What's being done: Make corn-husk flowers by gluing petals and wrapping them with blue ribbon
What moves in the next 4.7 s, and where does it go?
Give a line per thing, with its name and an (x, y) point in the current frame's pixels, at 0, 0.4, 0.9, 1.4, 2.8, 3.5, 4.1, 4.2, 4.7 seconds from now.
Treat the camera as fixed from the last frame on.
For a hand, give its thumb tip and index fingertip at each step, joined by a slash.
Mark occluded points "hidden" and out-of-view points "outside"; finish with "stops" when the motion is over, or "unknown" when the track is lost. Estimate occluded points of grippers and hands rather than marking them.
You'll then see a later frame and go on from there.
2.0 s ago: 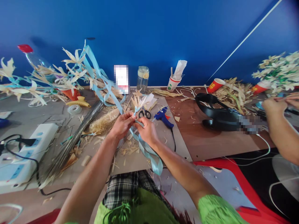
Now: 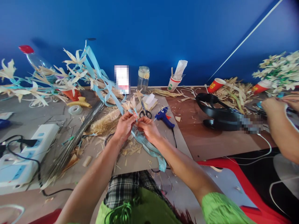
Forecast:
corn-husk flower on wire stem: (135, 108) (136, 108) (136, 109) (137, 108) (131, 106) (125, 103) (107, 109) (105, 109) (110, 110)
long light-blue ribbon: (147, 144) (147, 145) (147, 144) (147, 144) (145, 143) (143, 139) (135, 143) (133, 144) (129, 143)
left hand: (138, 116)/(136, 117) (138, 116)/(138, 115) (140, 119)/(140, 115) (138, 117)/(140, 116) (134, 117)/(132, 115) (128, 114)/(126, 112) (111, 123)/(108, 119) (109, 124)/(107, 121) (113, 124)/(112, 122)
right hand: (136, 123)/(139, 124) (135, 123)/(139, 124) (137, 121)/(140, 123) (139, 120)/(142, 121) (143, 113)/(142, 118) (145, 112)/(146, 117) (132, 116)/(136, 122) (126, 115)/(132, 121) unknown

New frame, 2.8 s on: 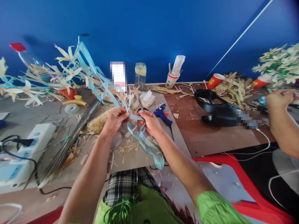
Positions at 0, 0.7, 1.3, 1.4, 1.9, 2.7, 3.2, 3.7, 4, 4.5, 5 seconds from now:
corn-husk flower on wire stem: (127, 103) (120, 100) (101, 106) (99, 106) (105, 107) (110, 110) (117, 103) (129, 98) (132, 97) (134, 99) (135, 99)
long light-blue ribbon: (142, 140) (139, 136) (131, 141) (129, 142) (125, 140) (125, 139) (130, 138) (135, 135) (135, 133) (136, 134) (137, 136)
small corn-husk bud sprig: hidden hidden hidden hidden hidden hidden (139, 88) (145, 88) (143, 92) (146, 96) (145, 97)
left hand: (130, 114)/(129, 113) (123, 111)/(121, 110) (105, 120)/(103, 117) (104, 122)/(102, 119) (108, 121)/(108, 120) (115, 123)/(114, 122) (121, 114)/(119, 113) (132, 109)/(131, 108) (134, 108)/(134, 108) (137, 111)/(136, 111) (137, 112)/(136, 113)
right hand: (139, 110)/(138, 115) (142, 109)/(143, 114) (128, 114)/(133, 120) (123, 112)/(129, 118) unknown

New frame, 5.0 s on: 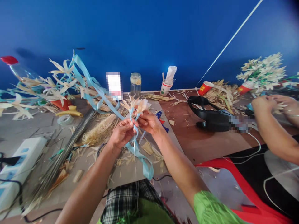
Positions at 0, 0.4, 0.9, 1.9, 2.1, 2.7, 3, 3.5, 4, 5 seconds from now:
corn-husk flower on wire stem: (131, 110) (127, 110) (132, 112) (126, 112) (126, 112) (129, 111) (129, 110) (126, 111) stops
small corn-husk bud sprig: (141, 107) (138, 107) (143, 107) (143, 105) (141, 107) (139, 111) (141, 110) (145, 105) (135, 112) (135, 111)
left hand: (134, 123)/(133, 123) (132, 120)/(131, 120) (136, 125)/(136, 125) (131, 120)/(128, 120) (131, 121)/(128, 120) (133, 121)/(131, 121) (132, 121)/(130, 121) stops
right hand: (140, 114)/(137, 111) (139, 112)/(138, 112) (142, 114)/(138, 116) (140, 111)/(142, 114) (136, 114)/(139, 117) (138, 118)/(138, 118) (142, 114)/(142, 115) (143, 111)/(145, 112) (134, 120)/(135, 120) (132, 118)/(136, 120)

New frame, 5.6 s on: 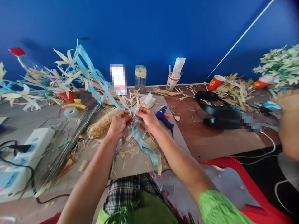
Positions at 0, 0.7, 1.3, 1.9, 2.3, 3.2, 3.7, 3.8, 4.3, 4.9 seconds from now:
corn-husk flower on wire stem: (129, 105) (129, 104) (128, 103) (127, 103) (126, 102) (126, 103) (124, 102) (123, 104) (120, 104) (121, 104)
long light-blue ribbon: (139, 138) (138, 137) (136, 137) (134, 137) stops
small corn-husk bud sprig: (137, 104) (137, 104) (136, 105) (135, 105) (137, 104) (136, 104) (133, 103) (132, 105) (129, 104) (129, 105)
blue hot glue gun: (163, 116) (163, 116) (163, 116) (163, 116) (163, 116) (161, 115) (193, 105) (189, 109) (145, 119) (144, 120)
left hand: (134, 114)/(131, 114) (134, 114)/(130, 114) (133, 114)/(131, 113) (131, 113)/(130, 113) (127, 111)/(127, 111) (127, 112)/(126, 112) (127, 112)/(125, 112) (126, 112)/(125, 112) stops
right hand: (135, 112)/(137, 114) (134, 111)/(135, 113) (133, 112)/(135, 115) (132, 117)/(133, 115) (144, 107)/(145, 105) (159, 121)/(163, 118) (192, 108)/(180, 103) (181, 114)/(171, 107) (139, 128)/(139, 125) (139, 127)/(141, 129)

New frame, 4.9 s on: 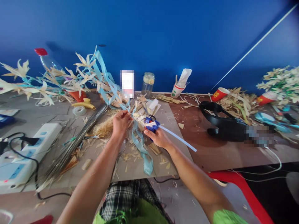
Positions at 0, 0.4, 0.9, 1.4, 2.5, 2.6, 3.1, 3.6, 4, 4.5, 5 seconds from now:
small corn-husk bud sprig: (137, 108) (136, 108) (136, 108) (137, 108) (138, 108) (138, 108) (138, 107) (138, 107) (138, 107) (137, 107) (143, 107)
blue hot glue gun: (151, 124) (151, 124) (151, 124) (152, 124) (153, 124) (153, 124) (153, 123) (152, 124) (152, 124) (161, 118) (163, 122)
right hand: (145, 130)/(146, 133) (145, 131)/(147, 133) (145, 131)/(147, 133) (146, 130)/(147, 133) (146, 130)/(149, 134) (147, 130)/(150, 134) (147, 130)/(150, 134) (146, 130)/(149, 134) (146, 131)/(149, 134) (157, 122)/(161, 121) (165, 120)/(165, 115)

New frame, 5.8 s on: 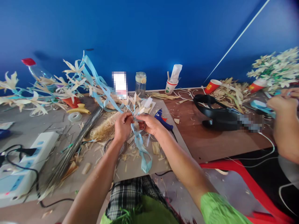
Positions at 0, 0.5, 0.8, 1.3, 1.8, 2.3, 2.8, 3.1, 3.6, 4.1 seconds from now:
corn-husk flower on wire stem: (131, 106) (133, 106) (134, 108) (134, 108) (135, 109) (130, 107) (133, 108) (135, 108) (137, 108) (140, 109)
small corn-husk bud sprig: (140, 108) (143, 108) (144, 108) (144, 109) (143, 109) (139, 107) (140, 107) (142, 106) (143, 107) (147, 109)
left hand: (133, 117)/(134, 117) (136, 118)/(136, 117) (138, 119)/(137, 117) (138, 120)/(136, 119) (138, 121)/(136, 120) (131, 118)/(132, 118) (132, 121)/(134, 120) (133, 122)/(136, 121) (136, 123)/(138, 121) (140, 125)/(141, 125)
right hand: (134, 117)/(139, 118) (136, 118)/(138, 118) (138, 117)/(139, 116) (138, 119)/(138, 118) (138, 120)/(141, 119) (137, 120)/(139, 123) (148, 118)/(144, 114) (148, 114)/(143, 113) (147, 111)/(148, 113) (153, 110)/(153, 112)

